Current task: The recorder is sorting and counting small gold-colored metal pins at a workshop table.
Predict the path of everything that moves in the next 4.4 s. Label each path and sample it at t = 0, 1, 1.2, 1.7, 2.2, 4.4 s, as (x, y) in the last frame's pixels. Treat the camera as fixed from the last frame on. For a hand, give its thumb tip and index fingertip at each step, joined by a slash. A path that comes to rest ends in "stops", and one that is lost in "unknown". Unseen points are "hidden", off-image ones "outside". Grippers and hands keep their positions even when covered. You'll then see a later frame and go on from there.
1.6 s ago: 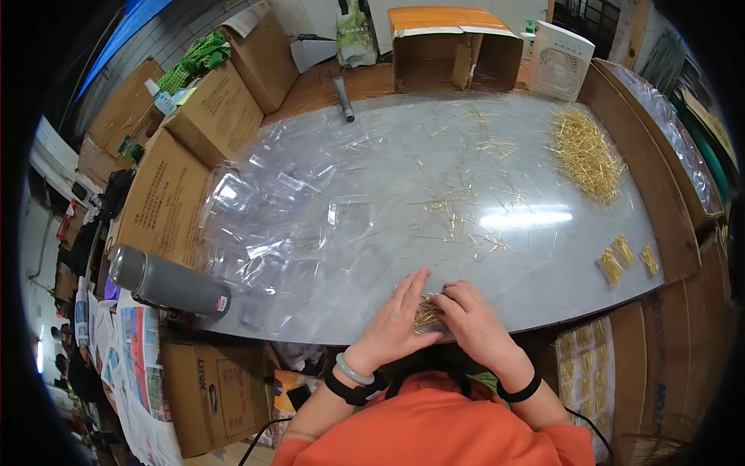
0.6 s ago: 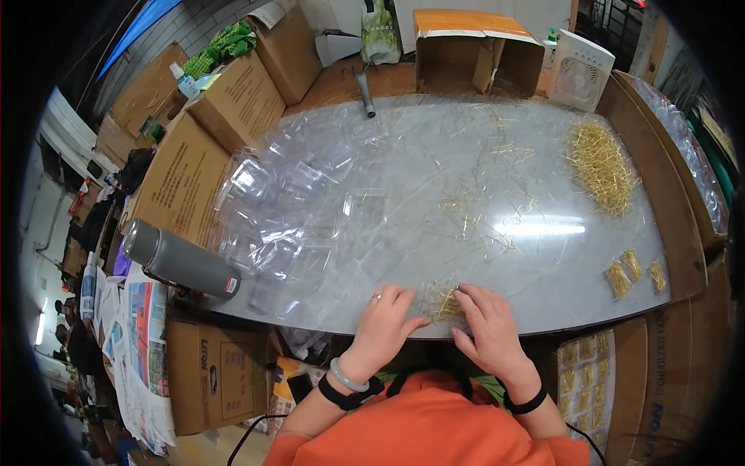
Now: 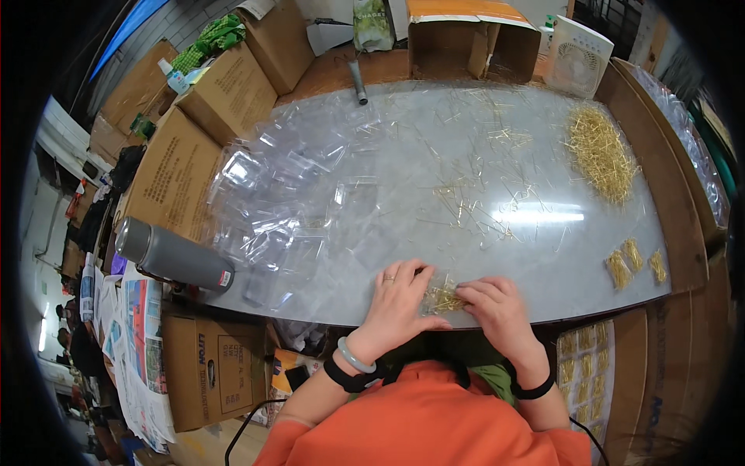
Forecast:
left hand: (445, 321)/(433, 269) (446, 310)/(446, 278) (444, 303)/(450, 278) (447, 310)/(444, 273) (442, 313)/(434, 260) (421, 279)/(431, 263)
right hand: (471, 310)/(462, 290) (469, 301)/(469, 267) (457, 301)/(464, 266) (451, 310)/(464, 260) (452, 307)/(453, 287) (448, 317)/(448, 278)

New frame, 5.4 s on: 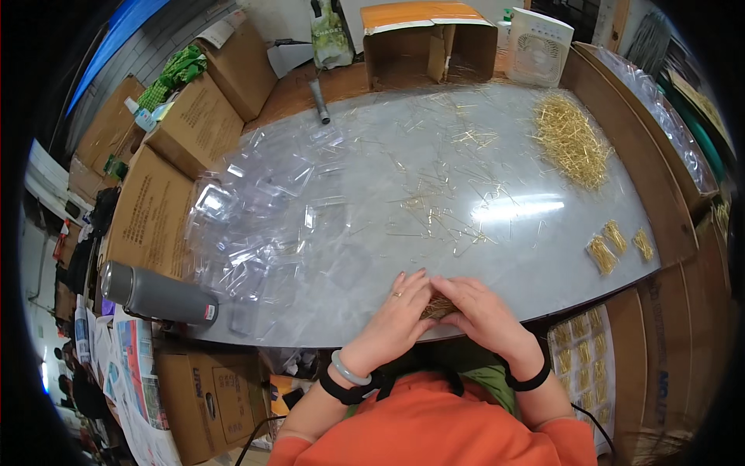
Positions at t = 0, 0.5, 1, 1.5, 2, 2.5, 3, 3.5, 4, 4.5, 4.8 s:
left hand: (432, 323)/(433, 281) (427, 320)/(428, 287) (436, 324)/(427, 291) (436, 326)/(428, 292) (430, 323)/(432, 300) (426, 324)/(435, 308) (432, 323)/(436, 293) (427, 312)/(424, 288) stops
right hand: (445, 326)/(436, 281) (444, 323)/(449, 270) (459, 324)/(465, 311) (470, 317)/(471, 310) (467, 298)/(460, 288) (447, 300)/(437, 292) (460, 290)/(461, 285) (470, 322)/(474, 309) (444, 333)/(443, 315) (446, 315)/(459, 265) (428, 320)/(462, 267)

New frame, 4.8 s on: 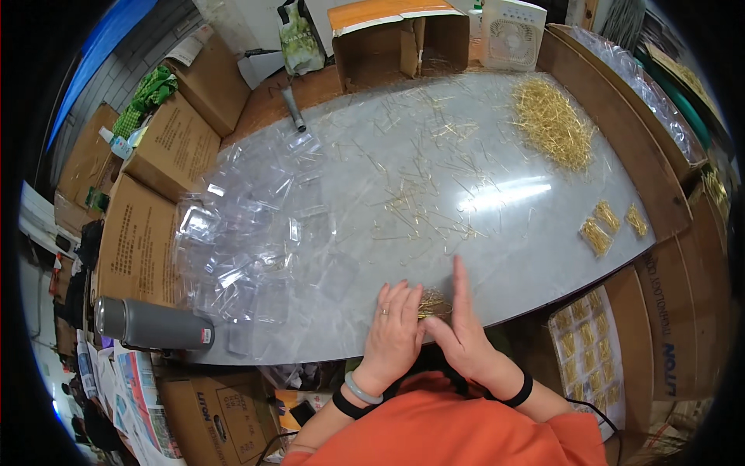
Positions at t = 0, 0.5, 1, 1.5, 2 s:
left hand: (424, 320)/(419, 285) (431, 318)/(415, 282) (426, 318)/(420, 289) (421, 321)/(420, 286) (414, 328)/(409, 273)
right hand: (426, 321)/(455, 263) (458, 303)/(462, 260) (453, 299)/(458, 253) (412, 328)/(425, 260) (433, 324)/(419, 296)

